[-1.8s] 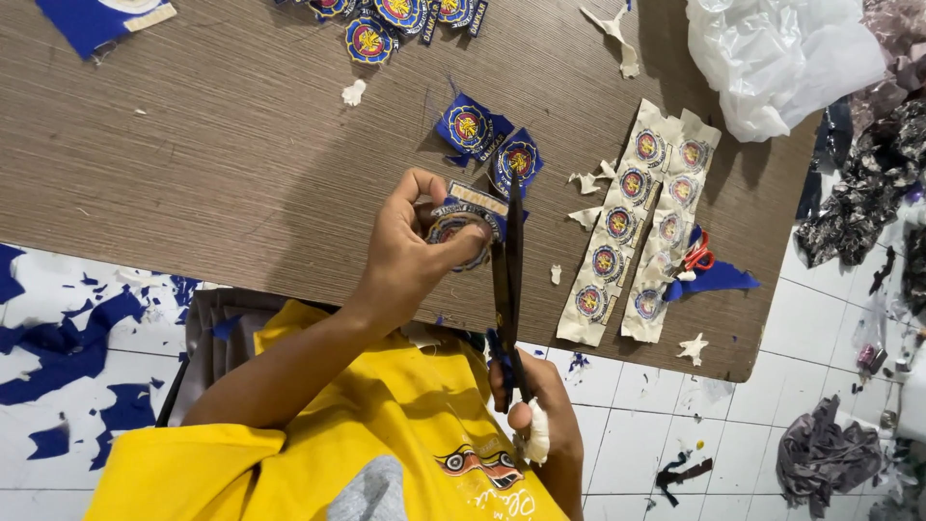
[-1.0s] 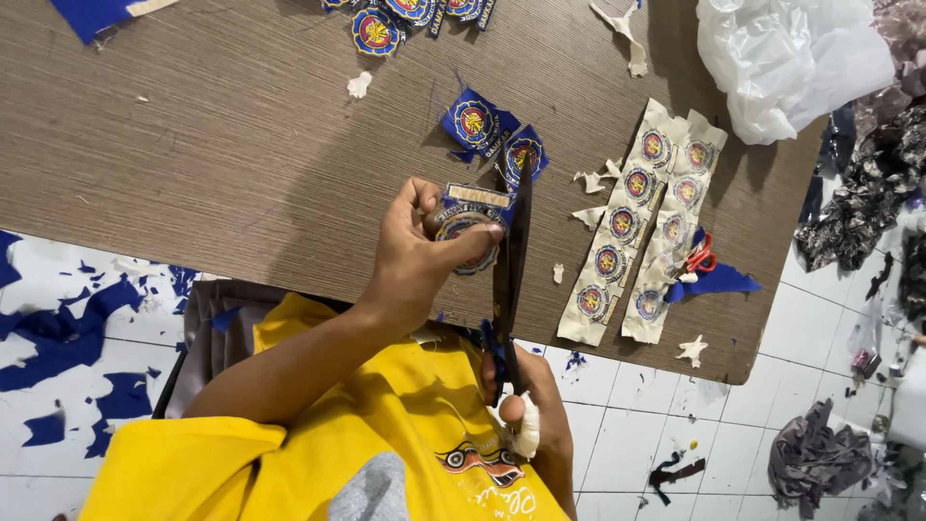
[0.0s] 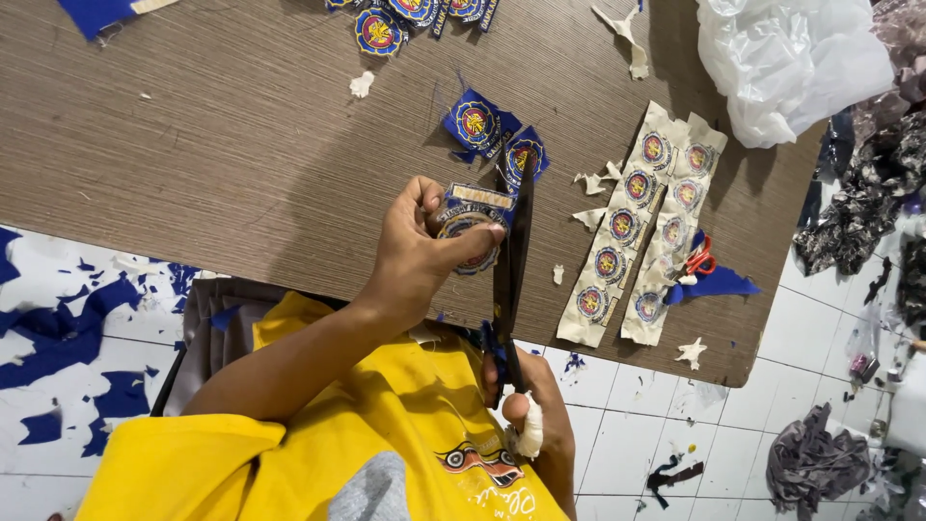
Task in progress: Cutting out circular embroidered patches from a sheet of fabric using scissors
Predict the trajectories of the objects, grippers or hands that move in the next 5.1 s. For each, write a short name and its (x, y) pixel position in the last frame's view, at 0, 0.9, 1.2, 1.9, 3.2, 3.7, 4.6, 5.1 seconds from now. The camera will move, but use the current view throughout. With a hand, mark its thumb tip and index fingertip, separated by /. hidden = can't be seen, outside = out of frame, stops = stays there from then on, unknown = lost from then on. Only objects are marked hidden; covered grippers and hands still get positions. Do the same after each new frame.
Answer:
round embroidered patch with label tab: (473, 232) (468, 230) (469, 231) (464, 225) (467, 236) (470, 234) (494, 243) (488, 260)
left hand: (495, 229)/(431, 210) (494, 233)/(434, 203) (489, 237)/(436, 199) (479, 237)/(453, 193) (491, 230)/(483, 236) (483, 227)/(485, 236) (497, 205)/(499, 197) (503, 223)/(502, 223)
right hand: (527, 406)/(488, 387) (522, 405)/(500, 389) (527, 411)/(506, 395) (525, 408)/(509, 399) (532, 403)/(502, 382) stops

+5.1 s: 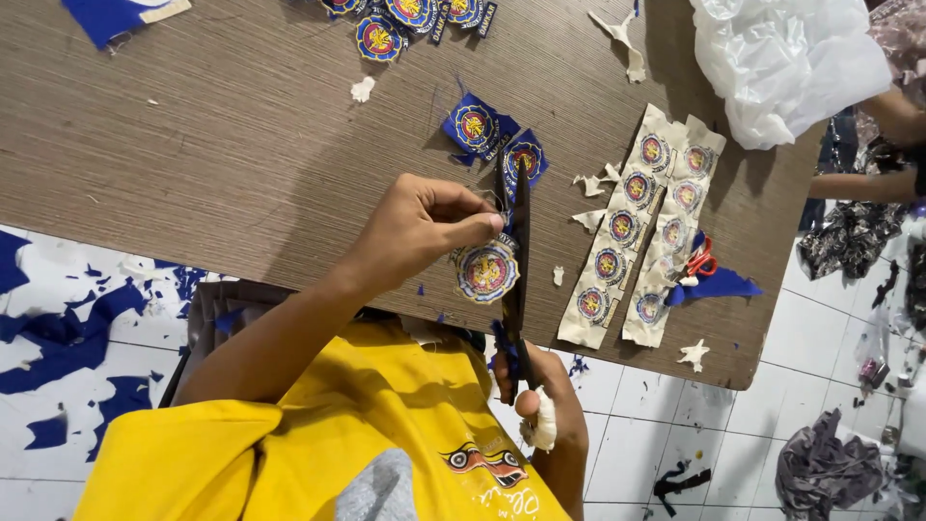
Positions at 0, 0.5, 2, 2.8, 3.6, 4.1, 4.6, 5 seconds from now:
large black tailor scissors: (514, 294) (513, 296) (586, 317) (580, 312) (580, 317) (579, 314) (580, 317) (585, 319)
left hand: (501, 224)/(501, 225) (500, 224)/(501, 225) (493, 214)/(488, 165) (498, 217)/(496, 165) (500, 218)/(500, 164) (500, 222)/(504, 166) (495, 223)/(501, 170) (496, 224)/(504, 178)
right hand: (537, 401)/(499, 380) (530, 399)/(503, 384) (552, 380)/(595, 384) (565, 365)/(622, 404) (561, 383)/(612, 397) (558, 381)/(612, 399) (564, 381)/(620, 402) (585, 368)/(622, 412)

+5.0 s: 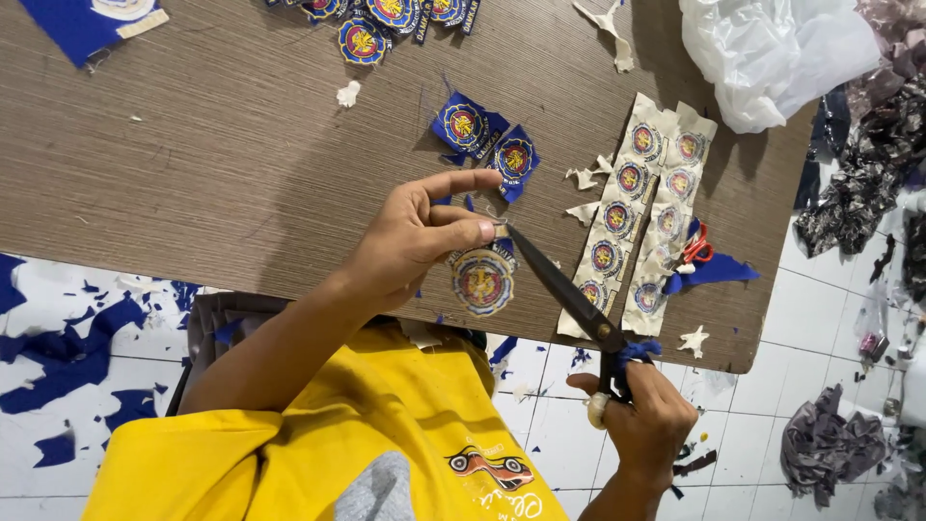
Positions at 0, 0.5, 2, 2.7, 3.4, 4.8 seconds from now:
large black tailor scissors: (584, 314) (586, 319) (590, 320) (688, 268) (683, 260) (705, 277)
round embroidered patch with label tab: (483, 274) (488, 275) (489, 277) (527, 314) (519, 317) (542, 301)
left hand: (490, 227)/(497, 179) (496, 233)/(496, 157) (495, 234)/(498, 177) (533, 282)/(532, 214) (535, 273)/(544, 236) (526, 329)/(529, 304)
right hand: (587, 363)/(625, 405) (569, 387)/(626, 397) (577, 376)/(636, 406) (533, 314)/(553, 328) (531, 316)/(554, 329) (553, 299)/(569, 319)

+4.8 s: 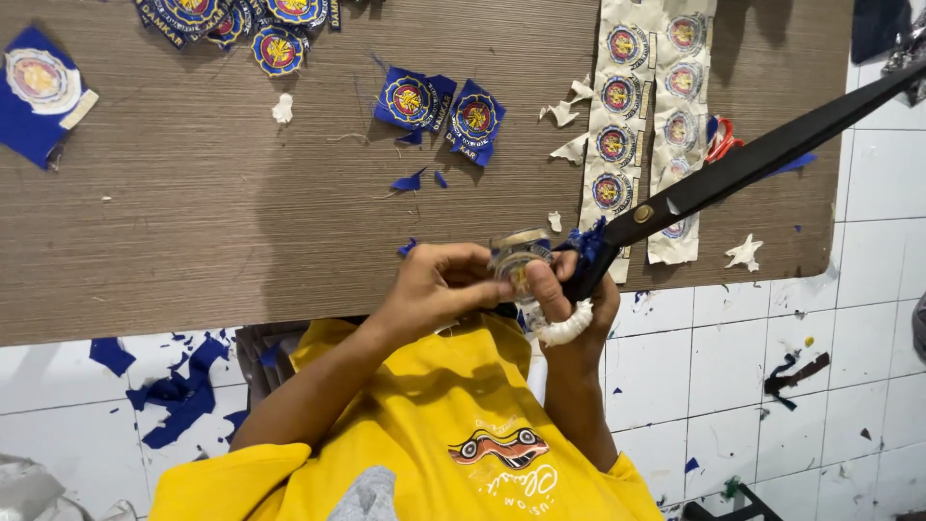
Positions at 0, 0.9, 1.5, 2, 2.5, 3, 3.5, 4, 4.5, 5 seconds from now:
large black tailor scissors: (694, 191) (574, 269) (569, 278) (588, 282) (589, 274) (692, 165) (689, 162) (542, 306) (528, 308) (522, 311)
round embroidered patch with label tab: (521, 263) (454, 235) (447, 222) (442, 239) (443, 254) (496, 256) (496, 245) (443, 222) stops
left hand: (510, 297)/(511, 270) (436, 238)/(455, 234) (427, 215)/(439, 204) (431, 224)/(444, 219) (426, 233)/(444, 234) (502, 284)/(506, 253) (498, 263)/(502, 243) (451, 236)/(449, 192) (470, 237)/(441, 183) (473, 242)/(425, 180)
right hand: (530, 260)/(555, 276) (571, 307)/(634, 341) (576, 320)/(646, 339) (599, 323)/(671, 338) (611, 302)/(671, 330) (531, 261)/(559, 267) (536, 245)/(557, 256) (584, 405)/(550, 387) (546, 407)/(552, 388) (558, 409)/(537, 390)

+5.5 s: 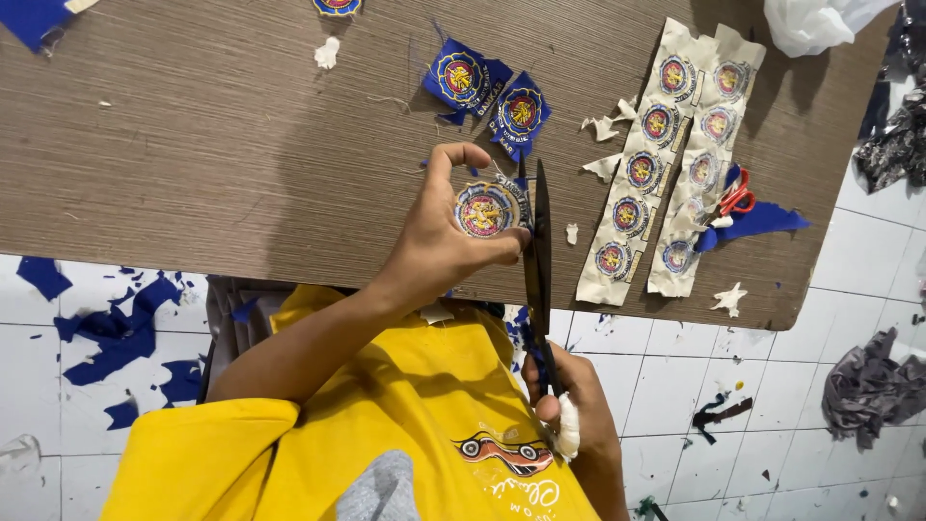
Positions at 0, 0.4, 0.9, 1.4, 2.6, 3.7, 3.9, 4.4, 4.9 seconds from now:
large black tailor scissors: (538, 301) (538, 300) (538, 298) (553, 305) (570, 278) (607, 286) (627, 286) (593, 287) (599, 285)
round embroidered patch with label tab: (491, 208) (487, 209) (487, 208) (473, 192) (495, 210) (498, 196) (496, 191) (501, 198) (508, 195)
left hand: (524, 241)/(485, 167) (521, 237)/(482, 165) (509, 244)/(484, 164) (496, 201)/(481, 183) (517, 210)/(528, 198) (487, 174)/(510, 166) (484, 172)/(505, 160) (494, 179)/(512, 168) (504, 201)/(515, 161)
right hand: (555, 409)/(532, 385) (552, 405)/(535, 385) (546, 402)/(539, 385) (573, 403)/(550, 380) (540, 358)/(599, 372) (571, 341)/(634, 358) (583, 339)/(650, 368) (572, 340)/(640, 361) (575, 342)/(642, 363)

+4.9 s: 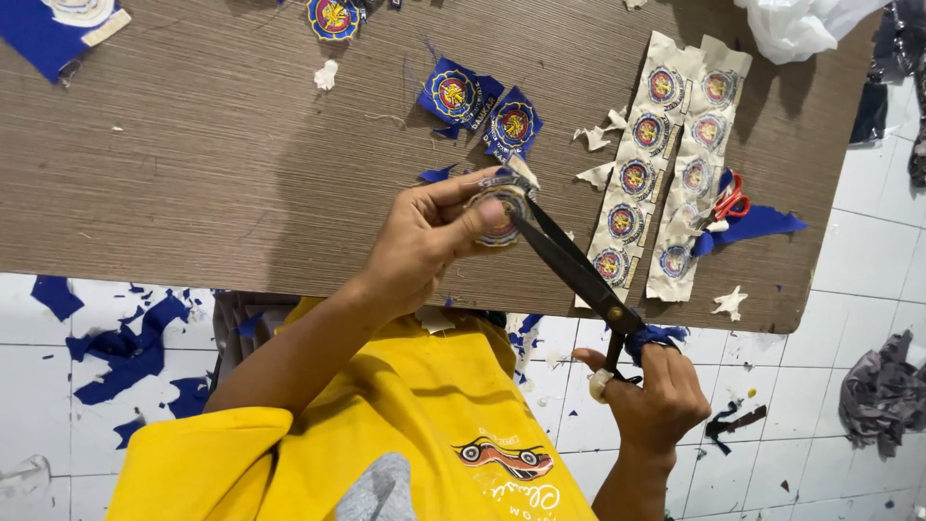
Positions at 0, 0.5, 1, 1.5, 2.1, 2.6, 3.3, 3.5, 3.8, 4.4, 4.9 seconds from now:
large black tailor scissors: (596, 292) (604, 295) (598, 289) (602, 285) (680, 267) (719, 228) (700, 220) (704, 216) (711, 223) stops
round embroidered patch with label tab: (501, 207) (511, 227) (508, 199) (510, 208) (527, 231) (535, 281) (520, 279) (522, 279) (530, 278) (525, 278) (527, 286)
left hand: (496, 213)/(507, 174) (503, 248)/(514, 179) (491, 222)/(494, 172) (490, 229)/(495, 173) (505, 250)/(514, 195) (547, 283)/(550, 263) (466, 161)/(482, 117) (531, 281)/(528, 240) (478, 195)/(492, 156) (515, 236)/(519, 246) (492, 240)/(505, 284)
right hand: (575, 350)/(642, 370) (588, 340)/(648, 375) (577, 352)/(647, 370) (574, 349)/(625, 382) (592, 349)/(590, 340) (551, 290)/(577, 304) (537, 288)/(560, 301) (540, 289)/(566, 300) (547, 290)/(572, 300) (540, 289)/(566, 300) (547, 296)/(575, 305)

